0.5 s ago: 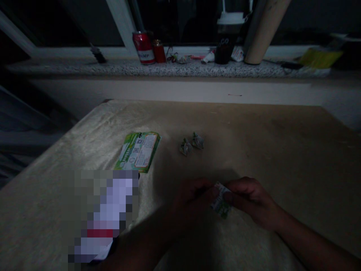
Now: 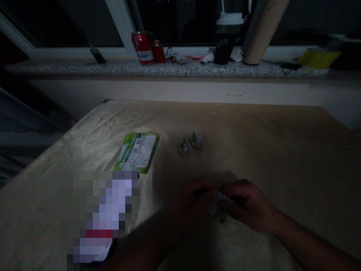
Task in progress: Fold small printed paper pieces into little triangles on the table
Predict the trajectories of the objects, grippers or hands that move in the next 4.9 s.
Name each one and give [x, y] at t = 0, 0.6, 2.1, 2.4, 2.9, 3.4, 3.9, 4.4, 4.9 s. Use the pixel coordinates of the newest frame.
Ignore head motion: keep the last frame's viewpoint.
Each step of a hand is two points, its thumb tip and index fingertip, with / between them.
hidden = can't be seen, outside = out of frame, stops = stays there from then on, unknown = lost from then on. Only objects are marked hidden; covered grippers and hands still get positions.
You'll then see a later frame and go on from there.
small green and white printed paper piece: [220, 205] [218, 204] [228, 191] [226, 190] [224, 190] [217, 181] [219, 175] [220, 175] [227, 188]
left hand: [217, 193]/[215, 202] [215, 193]/[213, 198] [227, 194]/[220, 204] [225, 195]/[221, 200] [224, 191]/[232, 204] [217, 185]/[216, 188] [215, 183]/[213, 185] [210, 181]/[207, 187] [217, 190]/[216, 194]
right hand: [217, 205]/[225, 215] [218, 211]/[227, 218] [223, 198]/[224, 200] [223, 197]/[226, 206] [221, 196]/[224, 215] [221, 194]/[225, 207] [224, 192]/[225, 204] [225, 190]/[229, 204] [223, 194]/[222, 200]

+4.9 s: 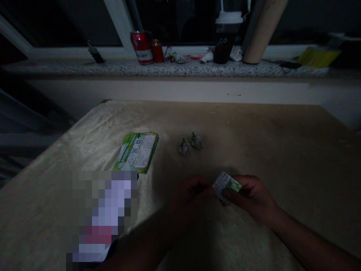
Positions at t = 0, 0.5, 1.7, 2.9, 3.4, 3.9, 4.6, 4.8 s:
small green and white printed paper piece: [226, 187] [224, 196] [222, 180] [220, 184] [220, 192] [219, 195] [222, 189] [223, 187]
left hand: [217, 189]/[216, 193] [219, 187]/[216, 195] [214, 192]/[214, 182] [212, 188]/[208, 195] [218, 189]/[219, 187] [216, 188]/[216, 191] [213, 185]/[214, 188] [216, 189]/[215, 184]
right hand: [223, 193]/[222, 200] [218, 206]/[233, 214] [231, 188]/[232, 186] [228, 185]/[235, 198] [224, 192]/[236, 207] [223, 195]/[232, 200] [218, 197]/[223, 204] [220, 195]/[223, 202]

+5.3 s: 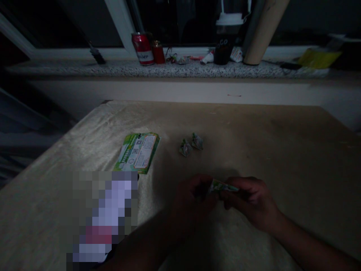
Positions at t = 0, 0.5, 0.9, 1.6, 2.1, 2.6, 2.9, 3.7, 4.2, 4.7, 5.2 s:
small green and white printed paper piece: [221, 187] [216, 185] [216, 186] [224, 186] [225, 186] [227, 182] [226, 182] [220, 179] [220, 179] [218, 182] [216, 186]
left hand: [218, 195]/[216, 187] [215, 192]/[213, 186] [214, 195]/[214, 186] [218, 195]/[215, 182] [219, 196]/[211, 185] [216, 189]/[208, 187] [216, 191]/[204, 189] [211, 188]/[213, 176] [209, 187]/[216, 174] [215, 190]/[218, 182] [214, 190]/[220, 188]
right hand: [219, 194]/[224, 205] [223, 190]/[223, 205] [220, 193]/[220, 204] [222, 194]/[223, 200] [223, 192]/[225, 198] [224, 188]/[228, 194] [223, 188]/[227, 194] [229, 176]/[229, 189] [232, 175]/[229, 170] [231, 182]/[229, 179] [226, 186]/[225, 186]

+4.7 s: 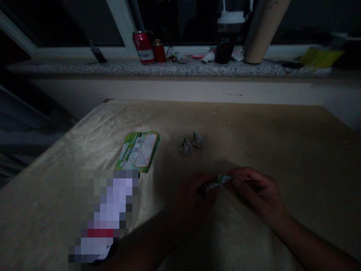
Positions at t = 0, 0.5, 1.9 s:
left hand: [216, 189]/[218, 181] [215, 189]/[220, 187] [212, 184]/[202, 167]
right hand: [232, 181]/[229, 178] [226, 185]/[226, 185] [227, 184]/[225, 185]

